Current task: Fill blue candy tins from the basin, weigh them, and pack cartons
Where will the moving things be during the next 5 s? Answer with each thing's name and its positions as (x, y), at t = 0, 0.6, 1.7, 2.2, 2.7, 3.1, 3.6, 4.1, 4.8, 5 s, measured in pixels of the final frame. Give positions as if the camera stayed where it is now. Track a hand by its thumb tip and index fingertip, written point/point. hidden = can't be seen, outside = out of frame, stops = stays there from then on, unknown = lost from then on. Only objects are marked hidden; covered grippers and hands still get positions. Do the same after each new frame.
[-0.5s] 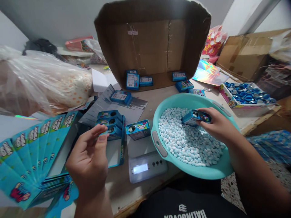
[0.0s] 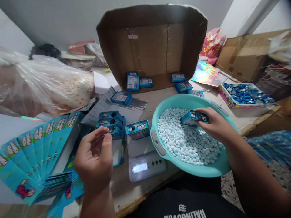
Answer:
blue candy tin: (137, 129) (144, 120) (136, 129) (136, 129) (136, 129) (136, 129) (148, 117) (147, 116) (138, 129) (138, 129)
left hand: (112, 134)/(102, 125) (143, 131)/(145, 119) (131, 135)/(118, 120) unknown

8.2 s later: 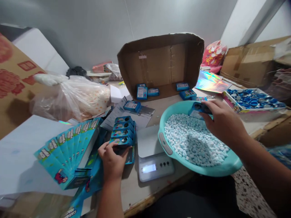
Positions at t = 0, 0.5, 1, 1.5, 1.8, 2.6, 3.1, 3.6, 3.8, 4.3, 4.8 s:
blue candy tin: (199, 110) (145, 137) (148, 136) (148, 136) (148, 136) (162, 113) (172, 102) (142, 133) (144, 136) stops
left hand: (130, 146)/(116, 142) (126, 144)/(107, 137) (124, 148)/(119, 142) (109, 149)/(97, 141) (110, 151)/(100, 144) (170, 124)/(179, 117) (180, 116)/(190, 113) (146, 136)/(135, 127) (142, 140)/(130, 126) (102, 144)/(96, 136) (108, 141)/(105, 135)
right hand: (201, 112)/(200, 103) (149, 137)/(145, 133) (158, 119)/(160, 118) (186, 141)/(179, 132) (187, 137)/(186, 136) (181, 109)/(170, 119) (185, 107)/(175, 113) (177, 120)/(176, 126) (175, 125)/(173, 125) (177, 138)/(174, 135) (182, 133)/(183, 135)

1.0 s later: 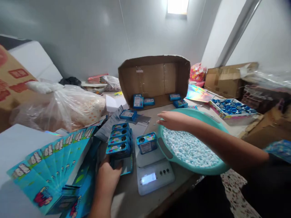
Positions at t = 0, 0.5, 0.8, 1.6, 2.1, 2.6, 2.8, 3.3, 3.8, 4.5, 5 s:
blue candy tin: (147, 143) (147, 143) (147, 143) (161, 117) (169, 108) (141, 139) (144, 142) (144, 142) (144, 142) (151, 118) (166, 120)
left hand: (120, 159)/(115, 153) (106, 159)/(92, 151) (108, 161)/(96, 153) (169, 127)/(176, 120) (176, 119)/(185, 117) (145, 141)/(134, 134) (142, 146)/(129, 132) (101, 151)/(94, 143) (108, 147)/(104, 142) (158, 131)/(163, 126) (163, 127)/(165, 120)
right hand: (157, 124)/(158, 123) (183, 145)/(176, 137) (184, 142)/(183, 141) (177, 114)/(168, 124) (180, 113)/(172, 118) (174, 124)/(173, 131) (173, 129)/(170, 130) (175, 143)/(172, 141) (179, 137)/(180, 139) (168, 112)/(161, 123) (167, 112)/(173, 126)

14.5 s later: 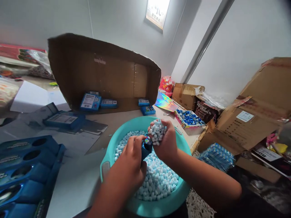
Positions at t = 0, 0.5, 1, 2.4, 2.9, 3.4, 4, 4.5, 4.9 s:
handful of blue and white candies: (157, 131) (152, 135) (148, 139) hidden hidden hidden hidden hidden hidden
left hand: (139, 160)/(146, 139) (148, 155)/(146, 136) (144, 154)/(144, 137) (145, 151)/(144, 141) (145, 152)/(143, 139) (144, 155)/(142, 140) (145, 156)/(141, 140) (148, 157)/(142, 142) (148, 157)/(142, 143)
right hand: (161, 120)/(157, 123) (156, 125)/(155, 126) (151, 130)/(149, 134) (155, 123)/(146, 133) (155, 122)/(137, 126) (144, 138)/(142, 144) (140, 144)/(140, 144) unknown

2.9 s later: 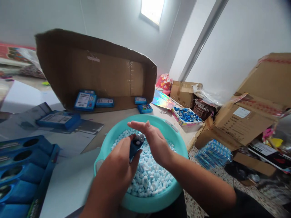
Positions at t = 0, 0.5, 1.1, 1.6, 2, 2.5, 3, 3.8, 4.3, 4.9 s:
handful of blue and white candies: hidden hidden hidden hidden hidden hidden (148, 138) (139, 130) (138, 136) hidden
left hand: (139, 149)/(137, 137) (138, 153)/(136, 137) (139, 154)/(135, 138) (142, 155)/(137, 140) (143, 154)/(136, 141) (135, 146)/(130, 136) (130, 148)/(133, 135) (131, 155)/(138, 138) (131, 152)/(137, 141) (133, 151)/(136, 144)
right hand: (147, 119)/(130, 123) (138, 136)/(137, 141) (133, 142)/(134, 142) unknown

